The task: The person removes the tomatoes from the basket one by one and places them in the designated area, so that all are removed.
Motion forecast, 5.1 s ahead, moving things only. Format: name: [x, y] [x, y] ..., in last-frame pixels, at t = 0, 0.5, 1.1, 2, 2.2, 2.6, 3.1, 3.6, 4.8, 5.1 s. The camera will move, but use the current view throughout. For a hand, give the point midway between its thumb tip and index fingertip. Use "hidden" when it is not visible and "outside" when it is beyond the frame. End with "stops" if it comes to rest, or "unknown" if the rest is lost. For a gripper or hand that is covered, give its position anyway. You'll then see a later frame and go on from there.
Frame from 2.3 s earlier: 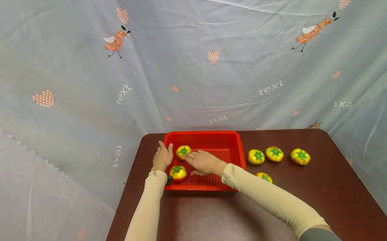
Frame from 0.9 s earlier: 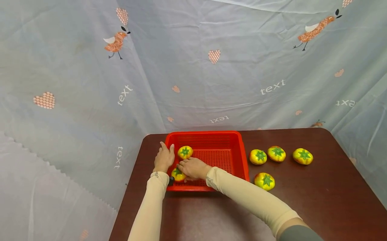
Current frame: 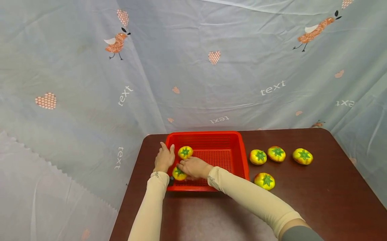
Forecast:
yellow-red tomato with green top: [180, 173] [186, 165] [195, 158] [211, 150] [216, 148] [231, 149] [246, 147] [273, 156] [288, 181] [289, 181]
right hand: [174, 171] [179, 164] [188, 157] [203, 150] [209, 148] [222, 149] [238, 148] [264, 156] [278, 180] [280, 180]

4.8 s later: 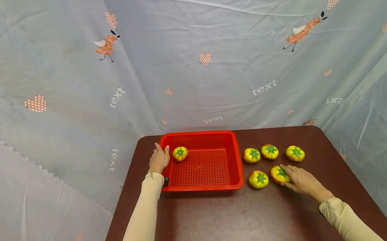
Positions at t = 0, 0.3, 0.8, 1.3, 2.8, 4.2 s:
right hand: [272, 174] [273, 174] [272, 173] [271, 174] [264, 160] [225, 141]

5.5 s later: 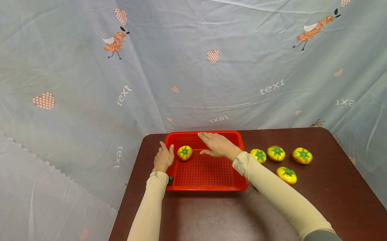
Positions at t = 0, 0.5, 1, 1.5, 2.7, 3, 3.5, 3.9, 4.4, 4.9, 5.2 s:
yellow-red tomato with green top: [184, 153] [184, 153] [184, 153] [184, 153] [184, 153] [186, 150] [190, 143] [197, 138] [216, 131] [235, 126] [251, 128]
right hand: [191, 144] [186, 148] [178, 152] [175, 154] [176, 151] [179, 149] [183, 143] [190, 138] [207, 131] [228, 126] [243, 128]

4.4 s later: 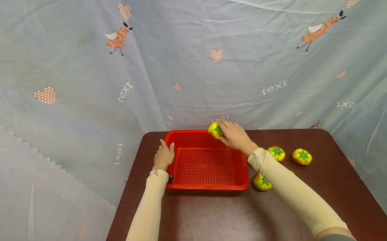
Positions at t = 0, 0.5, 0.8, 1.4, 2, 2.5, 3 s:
yellow-red tomato with green top: [216, 130] [236, 126] [252, 128] [284, 137] [305, 155] [309, 172] hidden
right hand: [208, 130] [229, 125] [244, 128] [276, 138] [298, 156] [301, 172] unknown

